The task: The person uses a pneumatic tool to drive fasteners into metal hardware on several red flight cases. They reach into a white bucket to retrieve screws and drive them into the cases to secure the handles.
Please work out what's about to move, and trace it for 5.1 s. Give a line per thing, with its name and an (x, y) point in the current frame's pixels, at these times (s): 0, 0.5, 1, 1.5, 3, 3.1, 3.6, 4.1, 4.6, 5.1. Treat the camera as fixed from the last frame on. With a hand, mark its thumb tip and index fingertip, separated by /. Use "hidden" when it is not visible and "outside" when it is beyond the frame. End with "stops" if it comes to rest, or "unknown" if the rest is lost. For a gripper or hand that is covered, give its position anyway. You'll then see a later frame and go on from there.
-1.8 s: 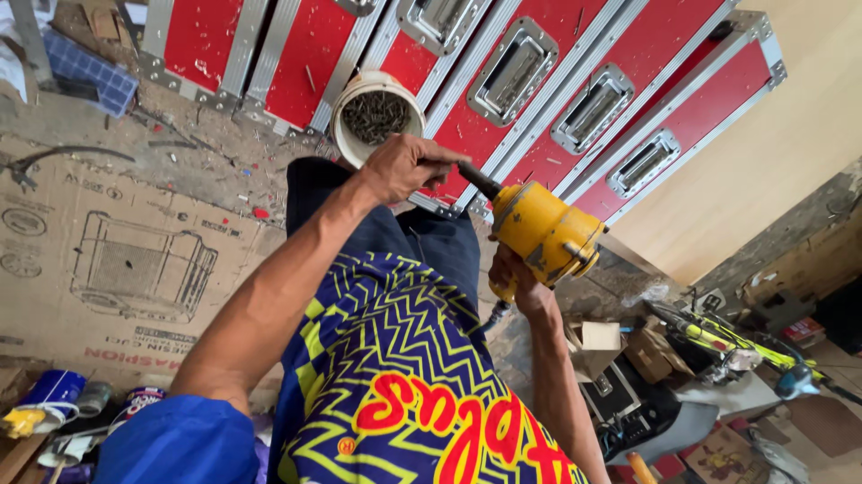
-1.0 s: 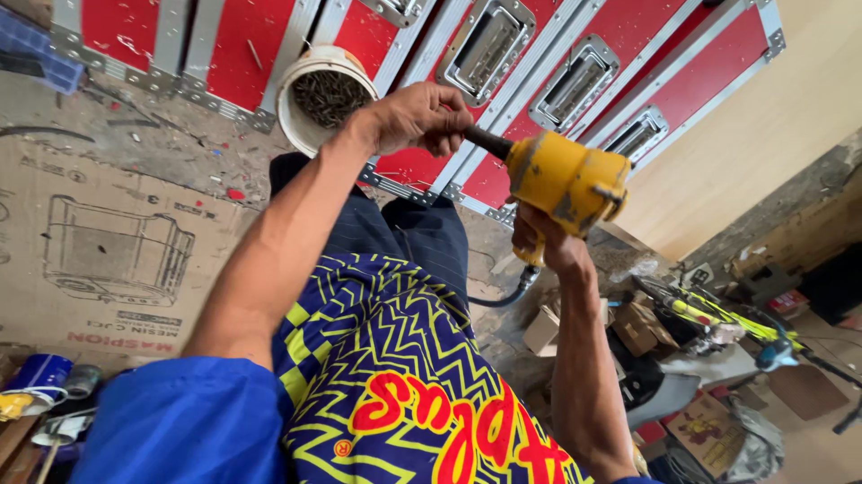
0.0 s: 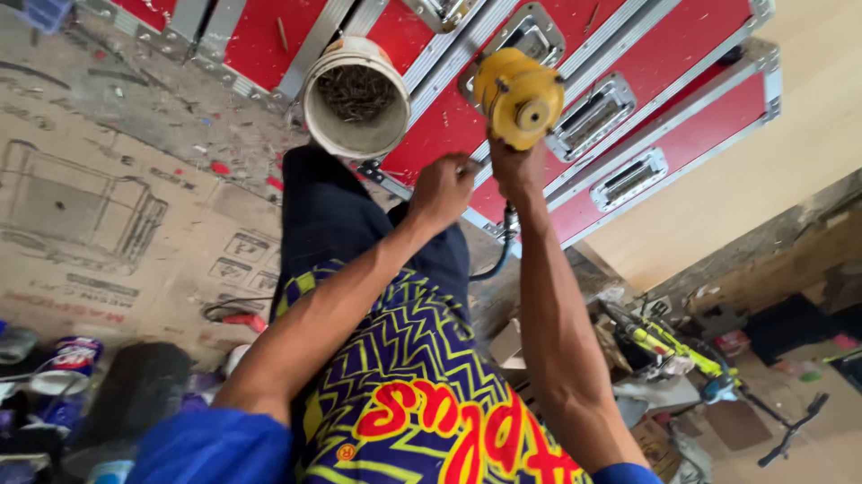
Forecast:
yellow pneumatic rivet gun: (516, 97) (527, 89) (477, 229) (442, 256) (445, 285) (461, 252) (547, 55) (550, 42) (529, 13) (519, 52)
left hand: (473, 163)/(472, 165) (369, 99)/(372, 91) (374, 90)/(373, 83) (361, 81)/(368, 79) (386, 187)/(373, 192) (424, 143)/(399, 157) outside/(488, 11) outside outside (595, 15)/(567, 40)
right hand: (487, 119)/(499, 113) (492, 117)/(500, 124) (450, 238)/(452, 243) (414, 266)/(414, 272) (410, 295)/(404, 295) (426, 264)/(417, 264) (502, 68)/(499, 80) (509, 59)/(513, 70) (525, 74)/(533, 67) (481, 128)/(489, 124)

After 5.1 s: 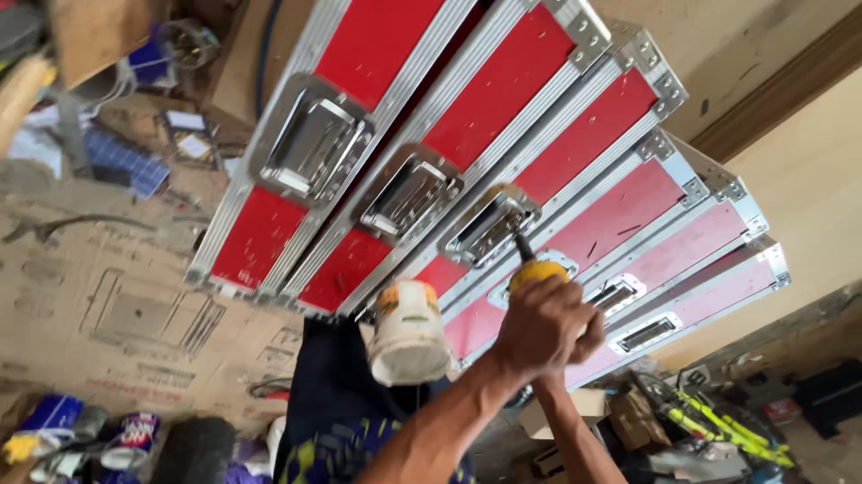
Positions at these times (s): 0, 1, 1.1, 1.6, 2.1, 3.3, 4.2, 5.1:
yellow pneumatic rivet gun: (539, 282) (586, 269) (563, 306) (529, 450) (535, 458) (546, 314) (541, 301) (509, 400)
left hand: (600, 309)/(577, 320) (349, 305)/(349, 297) (381, 290)/(386, 286) (463, 339)/(469, 332) (482, 359)/(488, 353) (559, 318)/(570, 305) (518, 319)/(528, 295) (431, 280)/(432, 272)
right hand: (507, 318)/(514, 313) (539, 295)/(542, 304) (523, 323)/(521, 329) (483, 452)/(477, 434) (491, 456)/(483, 437) (513, 311)/(522, 296) (514, 295)/(517, 286) (474, 401)/(472, 401)

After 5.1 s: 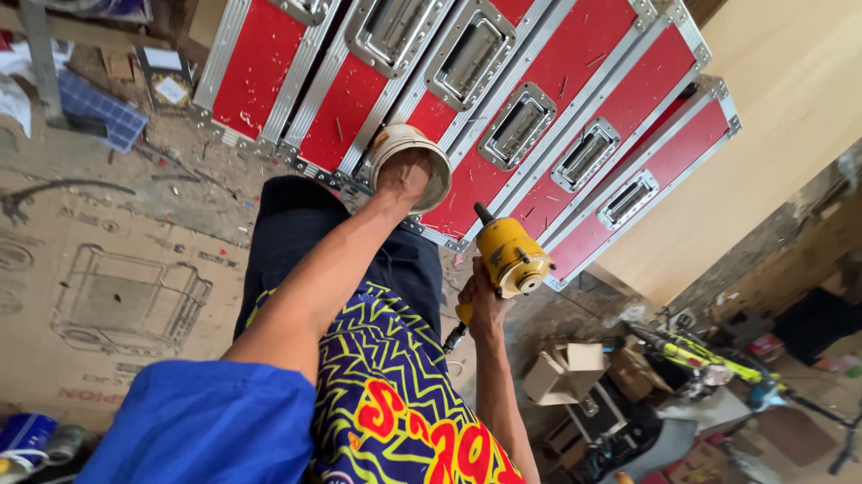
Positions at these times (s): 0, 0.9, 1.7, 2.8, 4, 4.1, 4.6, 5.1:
yellow pneumatic rivet gun: (510, 255) (506, 251) (526, 241) (506, 101) (510, 90) (498, 75) (558, 104) (529, 234)
left hand: (421, 163)/(421, 159) (426, 155)/(427, 164) (434, 176)/(450, 168) (439, 76)/(454, 77) outside outside (459, 189)/(457, 182) (448, 173)/(443, 173)
right hand: (477, 262)/(475, 266) (472, 265)/(462, 260) (486, 256)/(477, 248) (478, 123)/(483, 134) (490, 138)/(499, 140) (493, 137)/(501, 130) (521, 138)/(519, 144) (494, 242)/(496, 251)

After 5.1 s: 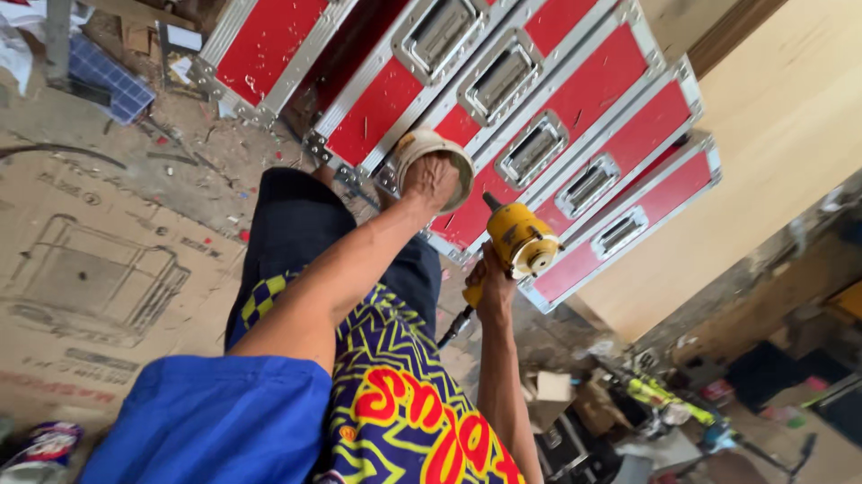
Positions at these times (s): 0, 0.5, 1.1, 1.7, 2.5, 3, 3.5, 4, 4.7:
yellow pneumatic rivet gun: (520, 241) (530, 268) (548, 238) (552, 90) (529, 66) (545, 77) (550, 212) (417, 332) (359, 381)
left hand: (448, 177)/(443, 177) (449, 167)/(450, 170) (480, 154)/(483, 158) (507, 72)/(509, 63) (575, 35)/(567, 14) (487, 164)/(486, 160) (452, 171)/(452, 160) (455, 152)/(456, 129) (450, 154)/(460, 154)
right hand: (486, 245)/(486, 254) (494, 275)/(482, 269) (511, 246)/(500, 241) (520, 110)/(522, 122) (521, 118)/(524, 105) (522, 106)/(525, 95) (519, 229)/(518, 228) (390, 330)/(391, 340) (333, 366)/(328, 373)

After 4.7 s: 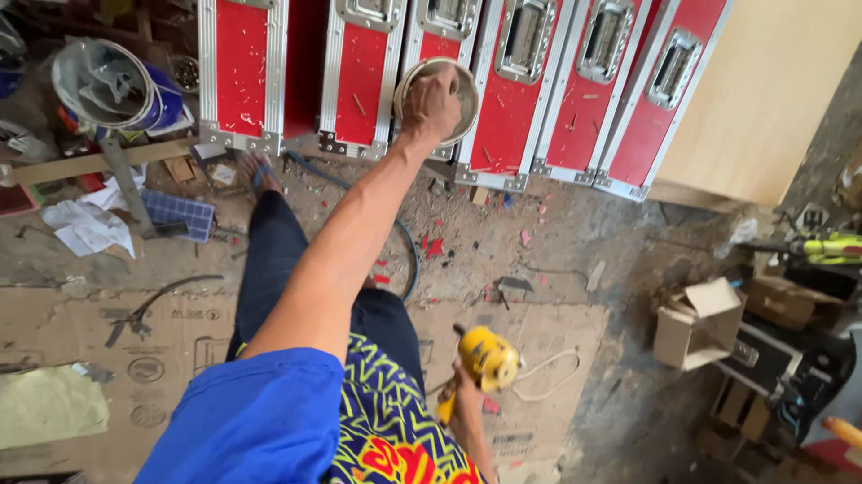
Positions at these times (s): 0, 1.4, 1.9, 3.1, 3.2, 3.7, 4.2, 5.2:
yellow pneumatic rivet gun: (486, 358) (515, 243) (483, 236) (481, 130) (491, 126) (515, 130) (511, 133) (477, 107)
small white bucket of fasteners: (436, 102) (448, 104) (530, 97) stops
left hand: (447, 88)/(456, 83) (427, 117)/(417, 131) (476, 105)/(470, 119) (386, 54)/(390, 57) (388, 61)/(393, 65) (415, 66)/(420, 69) (415, 64)/(418, 66) (410, 52)/(417, 66)
right hand: (455, 354)/(454, 363) (478, 250)/(479, 258) (447, 246)/(445, 248) (441, 143)/(430, 147) (450, 145)/(437, 148) (475, 146)/(460, 150) (469, 148)/(456, 150) (440, 122)/(434, 126)

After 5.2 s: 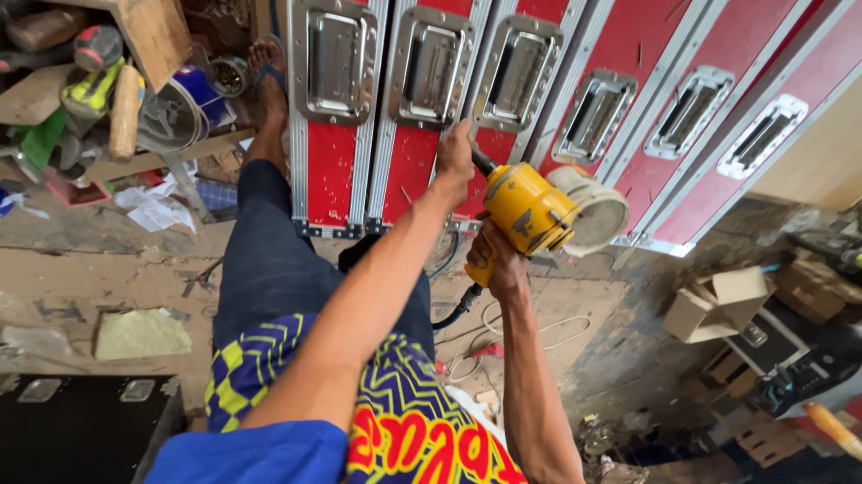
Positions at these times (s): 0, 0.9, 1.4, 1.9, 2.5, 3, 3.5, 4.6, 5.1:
yellow pneumatic rivet gun: (528, 208) (515, 128) (543, 112) (514, 214) (496, 225) (492, 232) (494, 248) (535, 115) (539, 82)
left hand: (464, 112)/(470, 128) (412, 137)/(432, 155) (409, 121)/(409, 125) (400, 121)/(409, 135) (431, 194)/(428, 198) (451, 213)/(442, 205) (472, 217)/(457, 213) (482, 82)/(496, 83) (393, 125)/(404, 112)
right hand: (488, 223)/(482, 219) (488, 157)/(500, 146) (502, 147)/(509, 154) (500, 240)/(471, 244) (492, 255)/(467, 261) (488, 261)/(468, 268) (491, 276)/(471, 283) (493, 139)/(495, 148) (498, 118)/(508, 130)

